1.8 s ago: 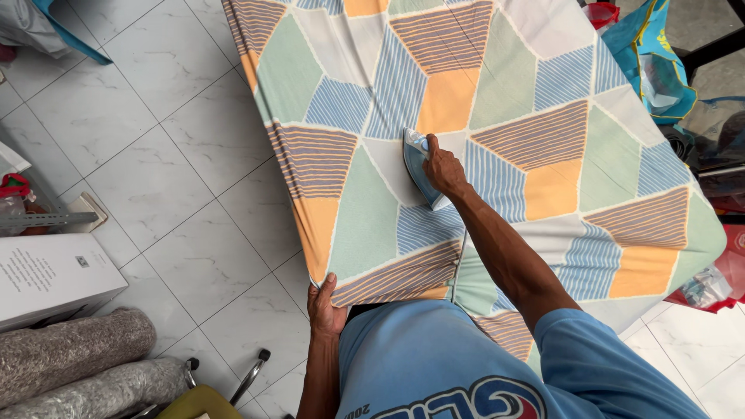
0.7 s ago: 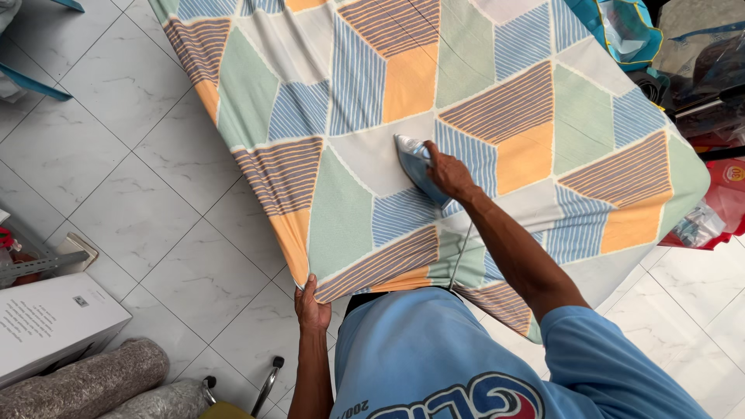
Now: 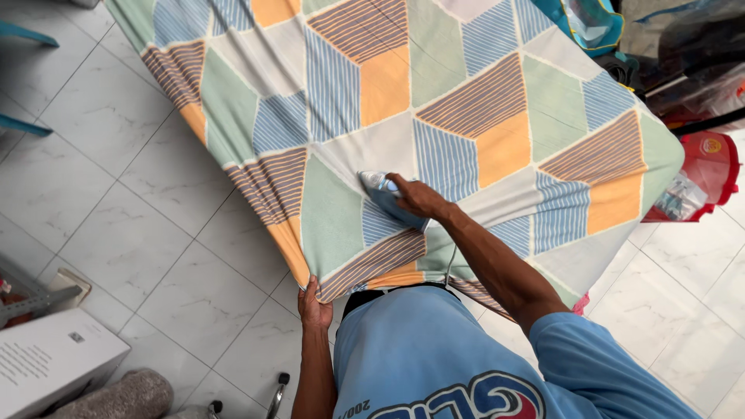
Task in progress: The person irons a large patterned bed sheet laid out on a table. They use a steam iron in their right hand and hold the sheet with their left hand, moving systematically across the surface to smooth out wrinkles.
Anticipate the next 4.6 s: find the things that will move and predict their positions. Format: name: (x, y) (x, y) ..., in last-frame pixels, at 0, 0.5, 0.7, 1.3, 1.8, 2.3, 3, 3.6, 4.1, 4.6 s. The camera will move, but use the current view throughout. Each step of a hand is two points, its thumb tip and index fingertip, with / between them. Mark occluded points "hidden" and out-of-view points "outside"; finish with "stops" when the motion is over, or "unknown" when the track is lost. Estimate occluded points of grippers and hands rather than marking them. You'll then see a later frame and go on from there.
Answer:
blue and white steam iron: (392, 198) (530, 297) (597, 352) (659, 404) (687, 360) (648, 291) (675, 296) (679, 311) (704, 291) (729, 289)
geometric patterned bed sheet: (390, 122) (427, 123) (430, 121) (477, 129) (466, 148) (467, 192) (492, 204) (503, 220) (532, 227) (548, 202)
left hand: (313, 276)/(312, 268) (375, 247)/(386, 244) (411, 245)/(415, 246) (476, 269)/(476, 266) (506, 304)/(502, 301) (484, 325)/(480, 322) (504, 348)/(498, 338) (551, 382)/(543, 367) (571, 383)/(563, 362) (574, 361)/(565, 349)
right hand: (399, 201)/(389, 178) (539, 316)/(553, 286) (604, 368)/(631, 351) (669, 415)/(692, 399) (698, 373)/(715, 348) (660, 300)/(661, 269) (689, 306)/(684, 272) (696, 321)/(686, 284) (726, 303)/(719, 263) outside/(743, 262)

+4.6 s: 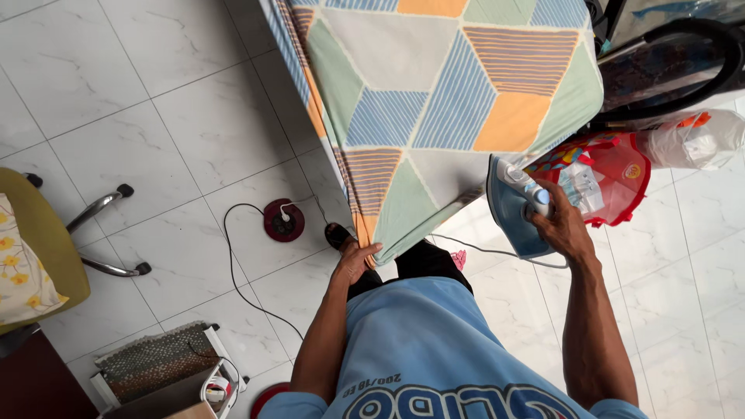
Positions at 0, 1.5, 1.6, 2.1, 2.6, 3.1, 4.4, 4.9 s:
blue and white steam iron: (519, 205) (357, 225) (367, 216) (425, 189) (450, 180) (453, 181) (360, 213) (361, 206)
geometric patterned bed sheet: (433, 99) (388, 120) (388, 119) (385, 113) (383, 116) (385, 116) (381, 115) (365, 116)
left hand: (382, 251)/(382, 247) (291, 277)/(289, 273) (289, 277)/(286, 273) (284, 273)/(283, 268) (294, 278)/(292, 276) (297, 275)/(295, 273) (266, 265)/(265, 261) (263, 267)/(261, 262)
right hand: (529, 217)/(540, 185) (373, 226)/(352, 203) (380, 217)/(363, 194) (432, 195)/(426, 165) (452, 172)/(469, 172) (458, 172)/(473, 174) (373, 222)/(379, 208) (369, 212)/(381, 200)

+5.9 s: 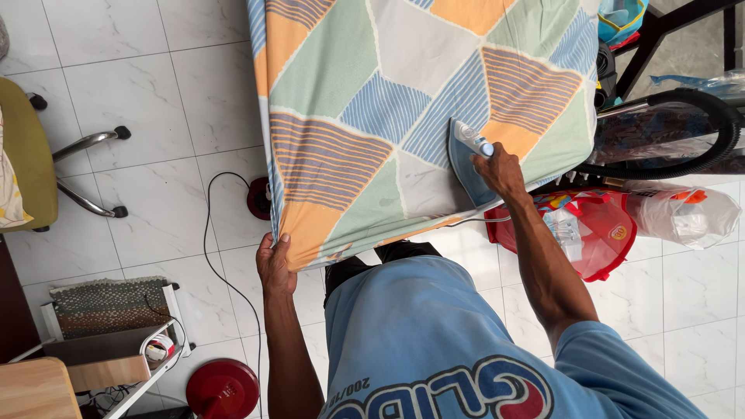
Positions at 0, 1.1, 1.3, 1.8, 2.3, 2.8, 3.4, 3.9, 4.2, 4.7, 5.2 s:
blue and white steam iron: (474, 159) (537, 173) (533, 171) (526, 172) (514, 168) (483, 164) (487, 166) (470, 171) (436, 177) (498, 168) (478, 167)
left hand: (286, 235)/(284, 234) (302, 231)/(301, 228) (302, 229)/(301, 227) (297, 225)/(297, 225) (285, 236)/(285, 234) (277, 240)/(278, 239) (280, 240)/(281, 240) (285, 237)/(285, 237) stops
right hand: (472, 156)/(490, 157) (546, 168)/(550, 174) (542, 167)/(546, 172) (535, 169)/(540, 174) (522, 163)/(529, 168) (489, 161)/(496, 166) (493, 160)/(501, 167) (475, 167)/(481, 176) (441, 175)/(455, 175) (503, 160)/(512, 169) (483, 160)/(491, 169)

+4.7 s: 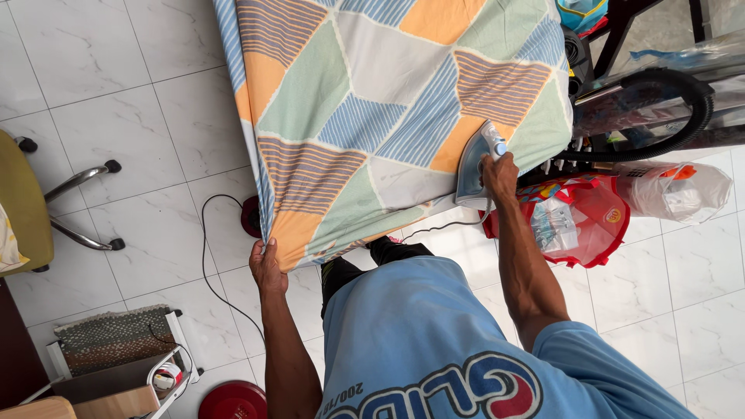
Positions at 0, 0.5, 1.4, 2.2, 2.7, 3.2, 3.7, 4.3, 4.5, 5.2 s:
blue and white steam iron: (480, 162) (460, 161) (467, 159) (483, 147) (481, 152) (452, 168) (397, 178) (443, 147) (444, 144) (473, 128)
left hand: (272, 239)/(271, 240) (273, 237)/(272, 238) (276, 238)/(275, 240) (276, 236)/(275, 238) (272, 222)/(271, 224) (266, 218)/(265, 218) (265, 220)/(264, 221) (264, 225)/(262, 224) (265, 226)/(261, 225) (256, 231)/(254, 229)
right hand: (484, 154)/(495, 163) (464, 154)/(473, 163) (473, 150)/(480, 153) (491, 141)/(497, 142) (486, 158)/(488, 144) (462, 178)/(455, 160) (415, 190)/(398, 172) (458, 154)/(448, 137) (458, 152)/(447, 131) (488, 133)/(481, 116)

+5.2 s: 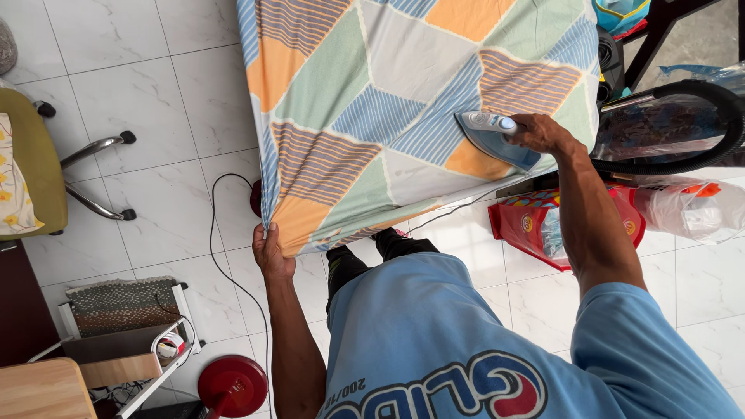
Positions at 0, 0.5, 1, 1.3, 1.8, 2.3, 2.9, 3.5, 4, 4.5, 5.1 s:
blue and white steam iron: (496, 137) (478, 144) (503, 126) (492, 153) (437, 180) (387, 192) (403, 187) (474, 152) (483, 118) (466, 118) (463, 80)
geometric patterned bed sheet: (413, 102) (415, 98) (414, 103) (417, 104) (418, 108) (423, 108) (423, 104) (408, 96) (419, 90) (410, 57) (424, 63)
left hand: (272, 224)/(270, 221) (273, 227)/(270, 221) (272, 228)/(270, 224) (274, 226)/(271, 222) (276, 225)/(275, 222) (284, 221)/(281, 220) (281, 218)/(278, 215) (268, 220)/(266, 216) (272, 216)/(271, 212) (277, 204)/(275, 199) (282, 213)/(280, 209)
right hand: (511, 144)/(504, 126) (493, 152)/(487, 133) (517, 135)/(512, 118) (509, 164)/(498, 144) (459, 188)/(441, 173) (406, 201)/(387, 190) (422, 198)/(404, 184) (495, 161)/(482, 144) (494, 121)/(494, 107) (475, 124)/(482, 112) (467, 76)/(476, 74)

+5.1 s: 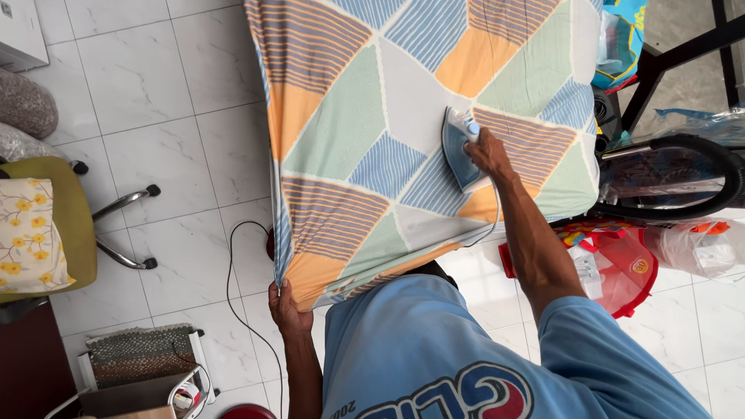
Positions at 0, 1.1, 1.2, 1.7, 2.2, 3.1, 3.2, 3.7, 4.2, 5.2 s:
blue and white steam iron: (463, 148) (390, 161) (392, 159) (449, 119) (449, 128) (390, 179) (399, 175) (461, 118) (440, 181) (434, 204)
geometric patterned bed sheet: (425, 134) (429, 133) (429, 133) (432, 135) (439, 140) (432, 143) (433, 141) (437, 138) (425, 136) (426, 131)
left hand: (285, 281)/(283, 277) (284, 285)/(283, 281) (284, 285)/(282, 281) (288, 285)/(286, 281) (288, 281)/(288, 278) (288, 281)/(287, 277) (287, 280)/(286, 277) (286, 275)/(285, 272) (286, 266)/(285, 263) (291, 245)/(289, 241)
right hand: (467, 145)/(475, 142) (393, 161)/(403, 152) (396, 158)/(404, 151) (454, 109)/(466, 101) (451, 121)/(464, 113) (395, 177)/(403, 169) (407, 173)/(415, 166) (464, 111)/(477, 102) (445, 180)/(457, 172) (438, 209)/(448, 196)

